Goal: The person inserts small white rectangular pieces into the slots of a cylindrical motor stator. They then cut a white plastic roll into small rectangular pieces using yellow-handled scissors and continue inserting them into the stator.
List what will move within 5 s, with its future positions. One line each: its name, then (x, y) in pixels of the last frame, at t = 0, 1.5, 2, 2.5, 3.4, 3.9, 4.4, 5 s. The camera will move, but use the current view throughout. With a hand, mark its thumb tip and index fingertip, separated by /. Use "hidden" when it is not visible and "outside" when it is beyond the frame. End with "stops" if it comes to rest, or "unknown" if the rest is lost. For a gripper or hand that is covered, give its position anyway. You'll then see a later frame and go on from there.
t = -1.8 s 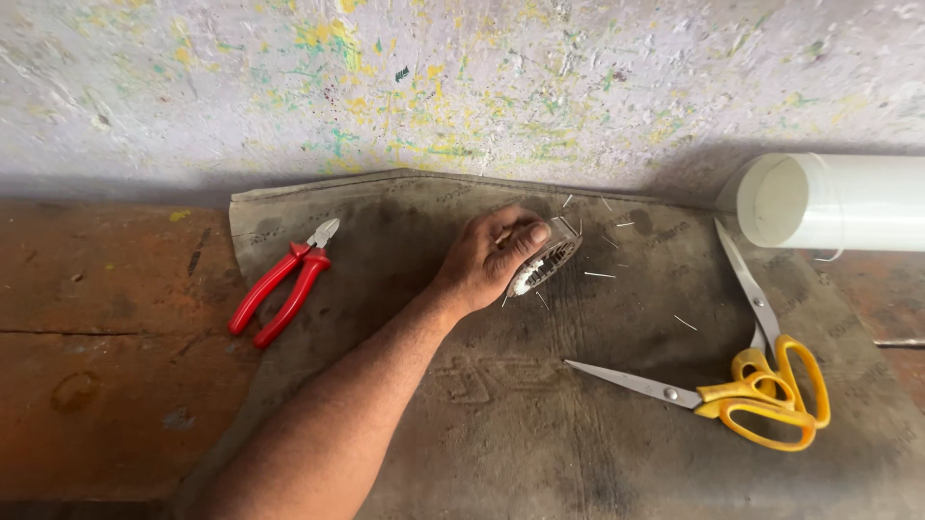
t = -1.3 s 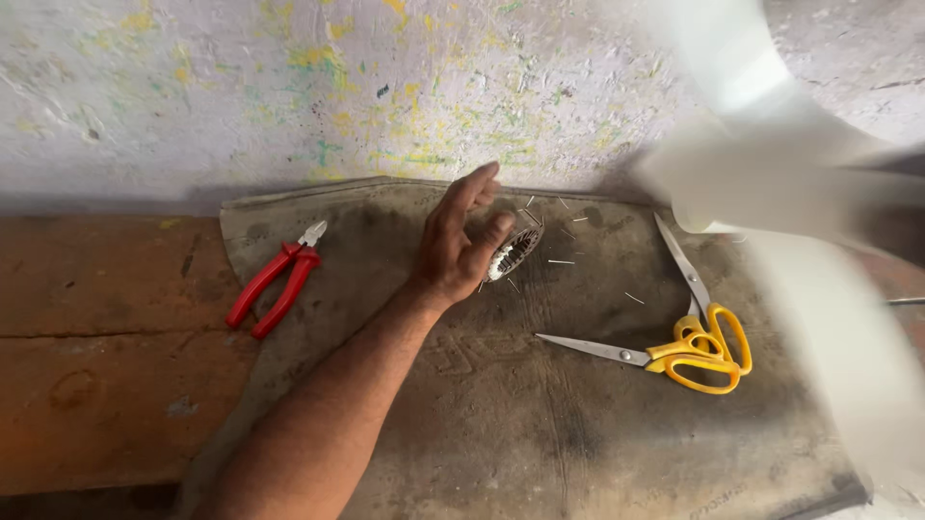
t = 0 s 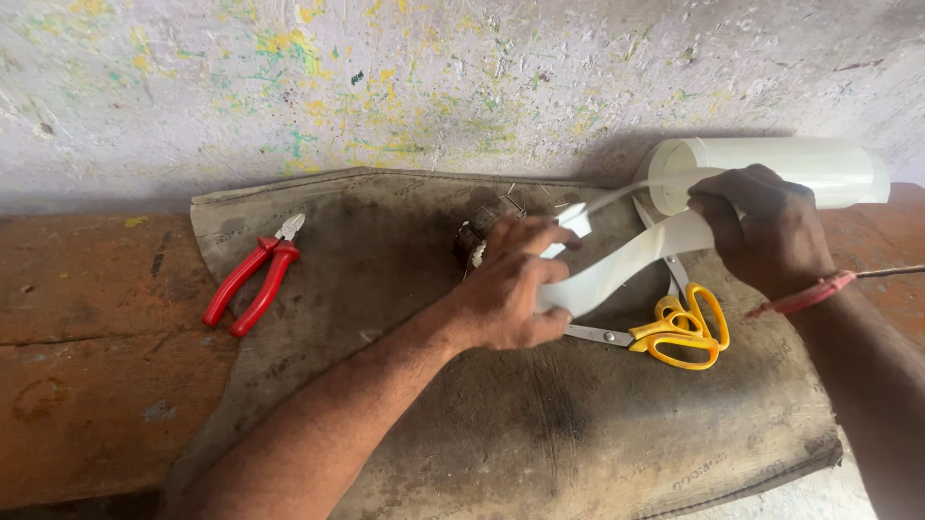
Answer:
long white plastic strip: (636, 253) (672, 210) (683, 240) (683, 200) (692, 133) (711, 144) stops
yellow-handled scissors: (684, 286) (684, 286) (686, 285) (704, 297) (606, 319) (567, 289) stops
yellow-handled scissors: (636, 339) (625, 335) (669, 334) stops
left hand: (558, 319)/(563, 294) (506, 261)/(529, 235) (521, 240)/(522, 225) (501, 216)/(508, 205) (524, 135)/(523, 129) (540, 163)/(533, 155) (542, 168)/(540, 157) (541, 170)/(539, 157)
right hand: (700, 197)/(701, 194) (613, 345)/(622, 318) (667, 295)/(683, 289) (702, 303)/(711, 282) (654, 379)/(607, 302) (573, 340)/(565, 258) stops

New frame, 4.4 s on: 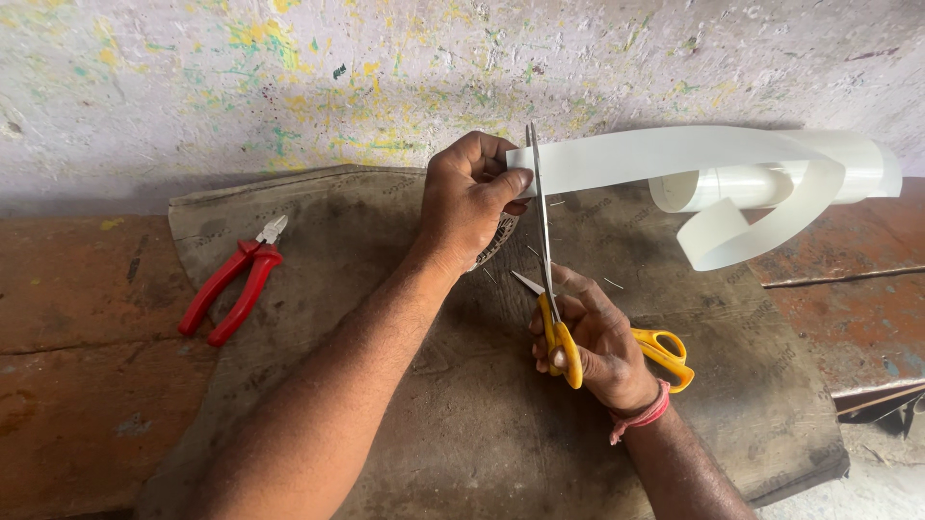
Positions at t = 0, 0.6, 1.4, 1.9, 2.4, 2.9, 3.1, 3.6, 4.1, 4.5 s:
long white plastic strip: (701, 146) (702, 150) (700, 149) (702, 150) (703, 146) (701, 147) (700, 149) (687, 183) (720, 332) (653, 235)
yellow-handled scissors: (551, 296) (552, 298) (553, 297) (554, 297) (553, 295) (552, 296) (551, 296) (548, 302) (615, 272) (573, 303)
left hand: (523, 171)/(520, 160) (522, 174)/(519, 160) (523, 174)/(522, 160) (525, 174)/(522, 160) (522, 172)/(521, 160) (522, 174)/(521, 161) (521, 170)/(518, 162) (510, 167)/(503, 167) (555, 243)/(555, 242) (499, 169)/(499, 144)
right hand: (556, 359)/(549, 268) (556, 361)/(548, 270) (558, 361)/(551, 270) (558, 362)/(550, 271) (555, 358)/(550, 272) (555, 359)/(549, 275) (556, 361)/(548, 277) (562, 366)/(544, 288) (628, 320)/(619, 252) (614, 354)/(566, 281)

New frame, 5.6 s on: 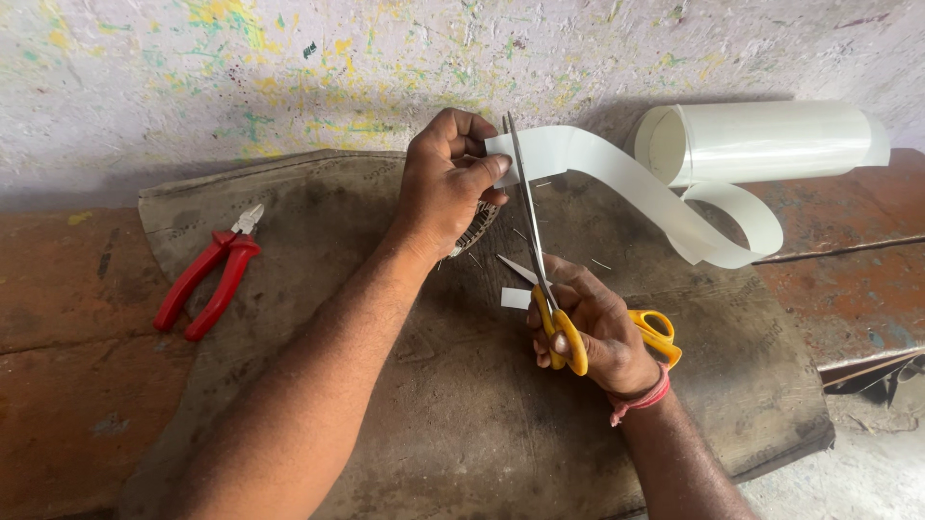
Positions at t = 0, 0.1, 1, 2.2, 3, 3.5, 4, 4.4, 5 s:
long white plastic strip: (650, 198) (649, 194) (688, 131) (686, 138) (669, 172) (661, 203) (710, 291) (643, 220) (653, 170)
yellow-handled scissors: (545, 286) (544, 286) (544, 283) (544, 284) (538, 287) (542, 286) (596, 252) (566, 288) (545, 283)
small white rectangular piece: hidden hidden hidden hidden hidden (493, 164) (491, 227) (490, 265) (490, 265)
left hand: (501, 158)/(492, 137) (499, 159)/(491, 136) (499, 156)/(491, 133) (498, 152)/(489, 132) (495, 155)/(488, 150) (501, 159)/(496, 155) (511, 227)/(532, 227) (487, 153)/(490, 143) (475, 139)/(474, 123)
right hand: (553, 342)/(536, 261) (553, 342)/(536, 260) (553, 346)/(539, 259) (554, 345)/(541, 264) (550, 348)/(534, 269) (555, 342)/(540, 269) (602, 296)/(601, 232) (589, 335)/(562, 260) (575, 335)/(539, 262)

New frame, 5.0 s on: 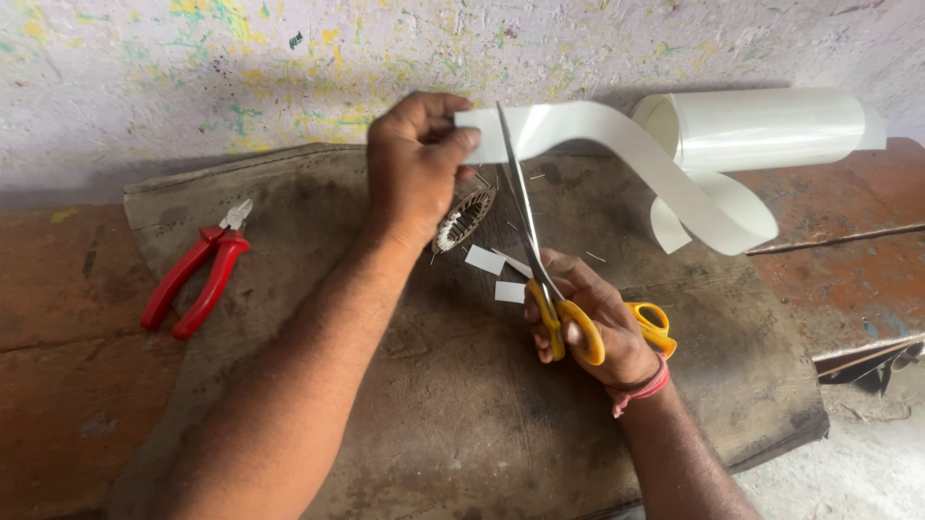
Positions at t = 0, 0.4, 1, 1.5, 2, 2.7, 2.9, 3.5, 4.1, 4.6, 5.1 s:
long white plastic strip: (650, 162) (650, 144) (673, 123) (670, 123) (669, 129) (665, 142) (666, 145) (686, 283) (621, 187) (627, 187) (661, 100)
yellow-handled scissors: (542, 277) (543, 278) (542, 278) (541, 278) (540, 277) (540, 280) (540, 281) (613, 244) (561, 276) (541, 279) (552, 269)
left hand: (470, 131)/(469, 115) (496, 141)/(493, 126) (499, 144)/(494, 125) (499, 144)/(494, 125) (497, 141)/(491, 121) (494, 143)/(484, 149) (492, 144)/(484, 149) (523, 192)/(514, 192) (469, 129)/(467, 104) (464, 126)/(457, 115) (501, 153)/(499, 152)
right hand: (572, 330)/(536, 256) (551, 339)/(537, 253) (550, 337)/(536, 253) (551, 340)/(534, 256) (549, 339)/(537, 258) (554, 348)/(535, 265) (557, 347)/(532, 268) (637, 300)/(600, 232) (606, 326)/(553, 257) (585, 326)/(534, 261) (569, 332)/(545, 249)

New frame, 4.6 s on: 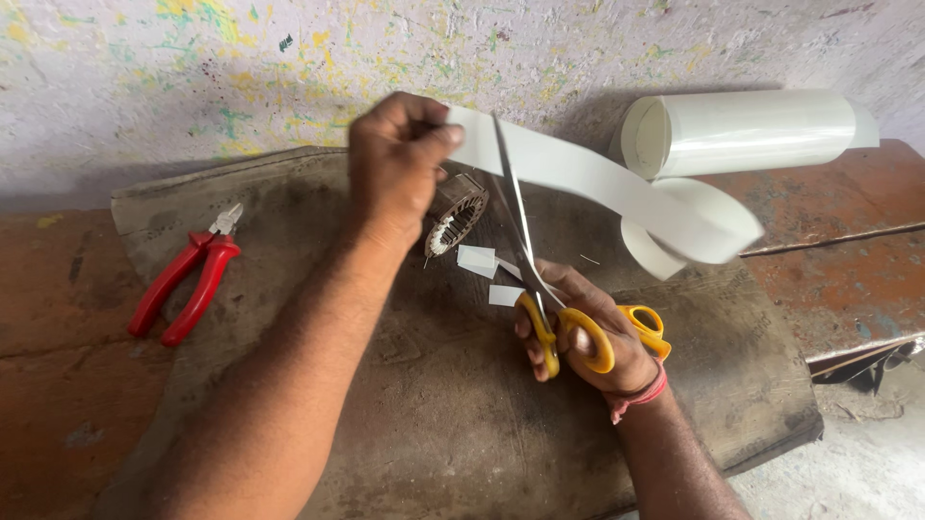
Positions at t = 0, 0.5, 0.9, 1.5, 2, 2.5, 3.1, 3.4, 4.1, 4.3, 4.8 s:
long white plastic strip: (622, 191) (655, 104) (652, 139) (664, 123) (665, 126) (662, 125) (655, 120) (650, 150) (663, 223) (650, 263) (592, 176)
yellow-handled scissors: (535, 285) (546, 274) (540, 281) (536, 282) (536, 284) (534, 283) (535, 285) (532, 288) (596, 246) (589, 250) (525, 302)
small white rectangular piece: hidden hidden hidden hidden hidden hidden hidden hidden (524, 223) (510, 287) (510, 287)
left hand: (456, 129)/(449, 118) (495, 157)/(492, 156) (489, 157)/(490, 164) (496, 154)/(498, 159) (496, 156)/(498, 161) (493, 155)/(495, 159) (493, 148)/(491, 156) (481, 151)/(480, 156) (517, 212)/(526, 207) (504, 191)/(516, 181) (432, 115)/(427, 106)
right hand: (580, 333)/(528, 266) (564, 338)/(539, 253) (554, 343)/(535, 266) (548, 342)/(531, 263) (545, 342)/(532, 257) (542, 347)/(531, 258) (546, 349)/(535, 262) (546, 353)/(531, 267) (603, 300)/(601, 228) (599, 310)/(587, 237) (597, 340)/(518, 290)

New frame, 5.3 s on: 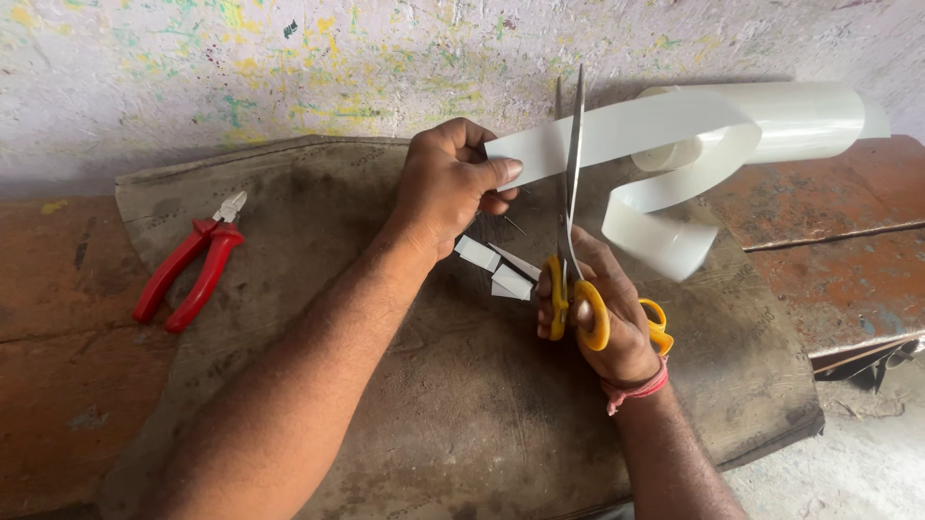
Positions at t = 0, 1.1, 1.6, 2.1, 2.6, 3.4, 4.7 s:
long white plastic strip: (658, 120) (655, 128) (651, 128) (652, 129) (648, 132) (652, 128) (656, 182)
yellow-handled scissors: (567, 253) (546, 267) (546, 267) (546, 268) (550, 265) (547, 269) (590, 250)
left hand: (511, 160)/(501, 153) (509, 156)/(509, 145) (510, 158)/(510, 145) (510, 158)/(510, 147) (515, 161)/(513, 146) (512, 157)/(508, 150) (499, 204)/(511, 195)
right hand: (579, 312)/(557, 229) (557, 330)/(539, 247) (556, 330)/(537, 247) (557, 330)/(538, 249) (565, 334)/(543, 246) (556, 330)/(541, 249) (615, 305)/(585, 232)

